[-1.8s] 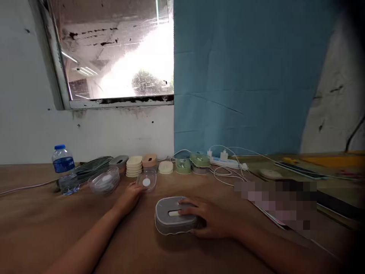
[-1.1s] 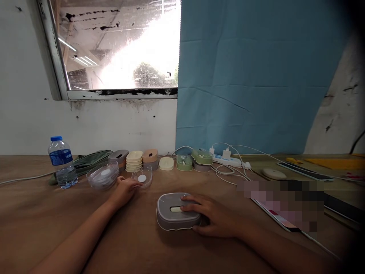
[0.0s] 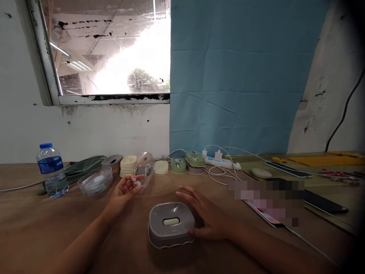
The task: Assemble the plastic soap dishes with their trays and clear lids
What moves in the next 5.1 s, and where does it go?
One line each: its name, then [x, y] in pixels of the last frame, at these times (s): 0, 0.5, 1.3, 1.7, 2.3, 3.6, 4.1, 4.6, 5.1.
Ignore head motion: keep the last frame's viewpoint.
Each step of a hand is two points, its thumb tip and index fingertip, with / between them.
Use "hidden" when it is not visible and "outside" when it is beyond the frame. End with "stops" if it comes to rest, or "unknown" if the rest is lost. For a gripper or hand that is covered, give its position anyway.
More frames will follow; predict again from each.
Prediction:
grey soap dish with cream base: [171, 225] [172, 227] [171, 228] [174, 225] [178, 207] [179, 161] stops
clear lid with round sticker: [144, 170] [172, 208] [170, 216] [172, 216] [177, 200] [179, 155] stops
cream soap dish base: [161, 167] [161, 167] [161, 167] [161, 167] [161, 167] [161, 167] [159, 167] [163, 184] [169, 214]
left hand: [140, 186]/[134, 183] [150, 211]/[151, 199] [152, 222]/[157, 205] [152, 216]/[157, 203] [143, 202]/[147, 201] [141, 201]/[146, 196] [138, 199]/[144, 195] [131, 193]/[136, 189] [129, 196]/[136, 191]
right hand: [189, 235]/[177, 194] [187, 225]/[180, 197] [193, 247]/[176, 206] [192, 251]/[178, 210] [189, 231]/[178, 195] [163, 175]/[162, 170] [163, 175]/[163, 170] unknown

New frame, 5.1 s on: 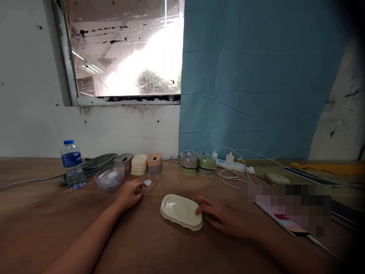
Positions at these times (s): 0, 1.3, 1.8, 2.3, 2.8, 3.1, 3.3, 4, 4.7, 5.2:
cream soap dish base: [181, 212] [189, 219] [189, 219] [189, 219] [189, 219] [189, 219] [189, 219] [188, 218] [191, 230] [191, 232]
clear lid with round sticker: [148, 182] [158, 173] [174, 182] [192, 203] [202, 201] [206, 184] [207, 187] [211, 193] stops
pink slotted soap tray: [155, 159] [155, 159] [155, 159] [155, 159] [155, 159] [155, 159] [155, 159] [161, 158] [189, 212] [190, 215]
left hand: [141, 193]/[147, 188] [151, 186]/[143, 182] [163, 194]/[156, 188] [184, 229]/[184, 228] [186, 230]/[194, 227] [152, 191]/[155, 187] [146, 181]/[148, 175] [162, 167]/[163, 162] [169, 219]/[177, 217] [171, 227]/[179, 220]
right hand: [207, 218]/[196, 217] [205, 203]/[194, 200] [203, 209]/[192, 197] [201, 229]/[195, 186] [203, 229]/[203, 181] [207, 200]/[206, 173] [213, 199]/[207, 179] [208, 242]/[191, 200] [210, 236]/[198, 209] [212, 237]/[203, 224]

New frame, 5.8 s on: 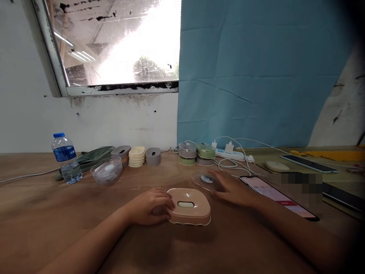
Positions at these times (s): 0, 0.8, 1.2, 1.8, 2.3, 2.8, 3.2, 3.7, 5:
cream soap dish base: [189, 223] [187, 219] [187, 220] [187, 219] [187, 220] [182, 208] [168, 181] hidden hidden
clear lid with round sticker: [207, 182] [186, 195] [186, 195] [185, 195] [185, 195] [183, 186] [169, 166] hidden [172, 153]
pink slotted soap tray: [188, 205] [186, 204] [186, 205] [186, 204] [186, 204] [183, 195] [168, 173] [166, 158] [172, 157]
grey slotted soap tray: [153, 155] [153, 155] [153, 155] [153, 155] [153, 155] [153, 155] [153, 155] [153, 155] [205, 189]
left hand: [169, 219]/[175, 213] [168, 212]/[172, 190] [169, 213]/[174, 195] [167, 214]/[172, 197] [167, 212]/[173, 196] [158, 194]/[164, 184] [153, 188]/[156, 181] [151, 187]/[153, 180] [140, 155]/[146, 150]
right hand: [212, 191]/[206, 173] [200, 218]/[190, 190] [203, 223]/[187, 191] [202, 223]/[187, 190] [212, 219]/[191, 193] [199, 204]/[188, 186] [174, 178]/[171, 168] [165, 158]/[166, 154] [229, 196]/[225, 199]

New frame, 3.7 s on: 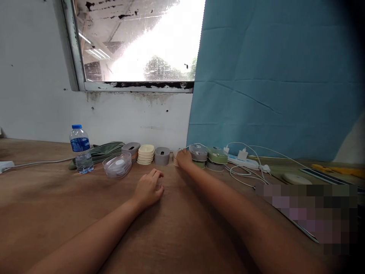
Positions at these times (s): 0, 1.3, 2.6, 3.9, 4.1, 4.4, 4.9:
grey slotted soap tray: [162, 154] [219, 195] [218, 192] [201, 203] [201, 204] [201, 203] [200, 206]
cream soap dish base: [147, 149] [152, 152] [186, 191] [201, 217] [201, 218] [202, 219] [202, 224]
left hand: [161, 185]/[164, 179] [151, 153]/[156, 148] [168, 197]/[173, 195] [182, 215]/[182, 188] [182, 215]/[183, 188] [183, 216]/[182, 187] [181, 216]/[184, 189]
right hand: [175, 159]/[176, 154] [245, 205]/[240, 208] [215, 205]/[221, 196] [213, 230]/[207, 207] [216, 233]/[208, 208] [220, 233]/[206, 206] [225, 238]/[204, 203]

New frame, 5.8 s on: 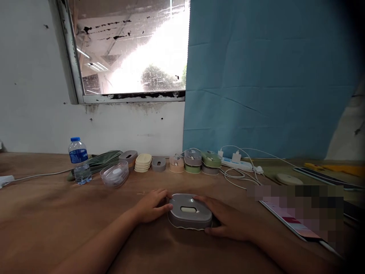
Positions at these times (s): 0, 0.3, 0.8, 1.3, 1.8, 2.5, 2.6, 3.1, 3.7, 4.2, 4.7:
grey slotted soap tray: [190, 211] [191, 213] [190, 213] [190, 214] [188, 214] [188, 214] [188, 214] [188, 214] [189, 214] [188, 221] [187, 222]
cream soap dish base: [189, 227] [190, 230] [189, 231] [190, 232] [188, 231] [188, 231] [188, 231] [188, 231] [188, 229] [188, 238] [187, 239]
clear lid with round sticker: [115, 173] [115, 173] [116, 172] [117, 172] [148, 169] [186, 200] [187, 198] [189, 202] [189, 206] [188, 213] [187, 213]
left hand: [173, 206]/[173, 202] [174, 208]/[175, 205] [119, 173]/[119, 168] [120, 175]/[122, 168] [146, 170]/[138, 165] [169, 189]/[170, 184] [169, 193]/[170, 184] [176, 214]/[174, 189] [170, 220]/[174, 195] [172, 233]/[178, 198] [172, 232]/[179, 199]
right hand: [210, 235]/[194, 198] [212, 237]/[195, 200] [212, 236]/[196, 201] [212, 236]/[195, 201] [206, 234]/[194, 193] [199, 217]/[194, 194] [199, 216]/[195, 192] [204, 217]/[199, 196] [209, 226]/[197, 200] [210, 235]/[201, 207] [209, 232]/[200, 207]

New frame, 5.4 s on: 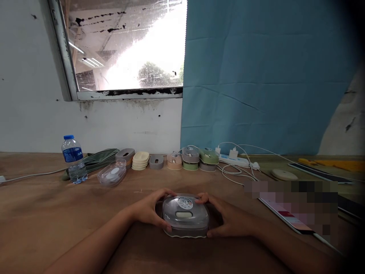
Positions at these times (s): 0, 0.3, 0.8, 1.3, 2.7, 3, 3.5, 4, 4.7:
grey slotted soap tray: [185, 218] [185, 218] [185, 218] [185, 218] [179, 198] [190, 199] [177, 193] [160, 186] [155, 188]
cream soap dish base: [185, 236] [185, 236] [185, 236] [186, 236] [180, 211] [191, 214] [174, 206] [158, 198] [152, 199]
clear lid with round sticker: [185, 210] [185, 210] [185, 210] [185, 210] [179, 187] [188, 189] [177, 185] [160, 179] [155, 181]
left hand: [168, 234]/[176, 197] [167, 236]/[177, 196] [164, 238]/[176, 196] [164, 237]/[177, 196] [165, 191]/[164, 186] [173, 213]/[175, 208] [143, 179]/[140, 178] [138, 179]/[137, 178] [136, 180]/[135, 178]
right hand: [211, 237]/[197, 203] [212, 238]/[197, 203] [212, 239]/[197, 203] [211, 238]/[197, 204] [205, 218]/[192, 192] [204, 222]/[193, 190] [179, 210]/[175, 181] [157, 202]/[160, 179] [156, 204]/[156, 180]

